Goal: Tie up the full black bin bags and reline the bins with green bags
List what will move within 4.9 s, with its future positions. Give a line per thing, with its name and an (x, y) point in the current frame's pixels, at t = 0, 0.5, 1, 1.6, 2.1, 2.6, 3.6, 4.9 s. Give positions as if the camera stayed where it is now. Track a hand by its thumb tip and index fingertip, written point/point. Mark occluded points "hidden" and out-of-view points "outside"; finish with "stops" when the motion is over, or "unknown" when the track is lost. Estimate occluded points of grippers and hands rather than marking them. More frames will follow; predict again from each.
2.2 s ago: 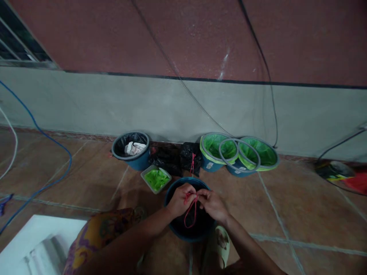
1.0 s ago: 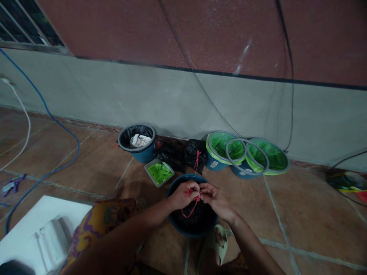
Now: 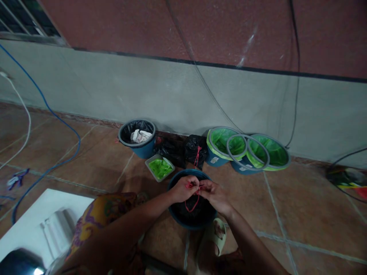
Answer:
left hand: (197, 189)/(198, 190) (197, 190)/(199, 192) (198, 189)/(198, 192) (197, 189)/(197, 192) (198, 190)/(197, 191) (196, 190)/(196, 192) (197, 191)/(197, 191) (195, 177)/(196, 182)
right hand: (197, 191)/(197, 186) (200, 191)/(197, 193) (201, 192)/(200, 193) (207, 192)/(205, 194) (200, 191)/(199, 193) (217, 187)/(212, 186) (204, 189)/(199, 187) (210, 179)/(208, 180)

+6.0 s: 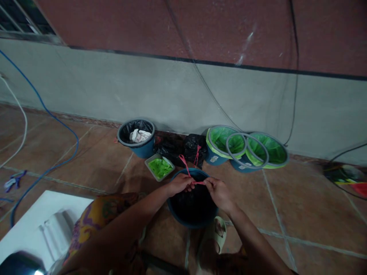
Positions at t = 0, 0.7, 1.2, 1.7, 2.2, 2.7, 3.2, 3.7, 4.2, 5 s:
black bin bag with red drawstring: (192, 203) (192, 208) (192, 208) (193, 206) (193, 203) (193, 202) (195, 187) (183, 145) (182, 138) (180, 139)
left hand: (196, 180)/(196, 186) (195, 188)/(198, 190) (196, 185)/(195, 188) (193, 189)/(190, 193) (192, 199)/(192, 182) (196, 205)/(194, 190) (191, 169)/(193, 166) (177, 124)/(179, 126) (177, 134)/(176, 122) (157, 170)/(160, 168)
right hand: (205, 181)/(203, 186) (197, 186)/(191, 184) (197, 186)/(195, 189) (208, 187)/(206, 189) (204, 199)/(200, 179) (197, 191)/(194, 193) (205, 159)/(199, 156) (193, 110)/(190, 110) (187, 118)/(187, 117) (170, 151)/(170, 151)

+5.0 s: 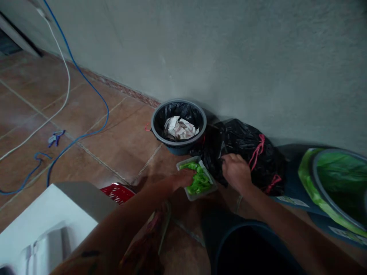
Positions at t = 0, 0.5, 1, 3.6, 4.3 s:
green bin bag: (198, 179) (195, 176) (212, 172) outside hidden
right hand: (223, 165)/(220, 163) (201, 175)/(201, 177) (229, 165)/(229, 171) outside outside

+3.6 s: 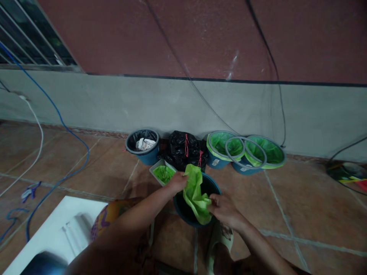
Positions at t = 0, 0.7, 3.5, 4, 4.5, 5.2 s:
green bin bag: (196, 195) (205, 220) (197, 198) (198, 199) (197, 198) (201, 198)
left hand: (187, 178)/(190, 183) (194, 191)/(200, 195) (176, 179)/(173, 174) (170, 178)/(171, 173) (175, 182)/(172, 177) (185, 177)/(186, 179)
right hand: (210, 207)/(208, 208) (209, 193)/(210, 175) (221, 193)/(219, 184) (231, 198)/(226, 192) (217, 199)/(217, 188) (218, 184)/(217, 187)

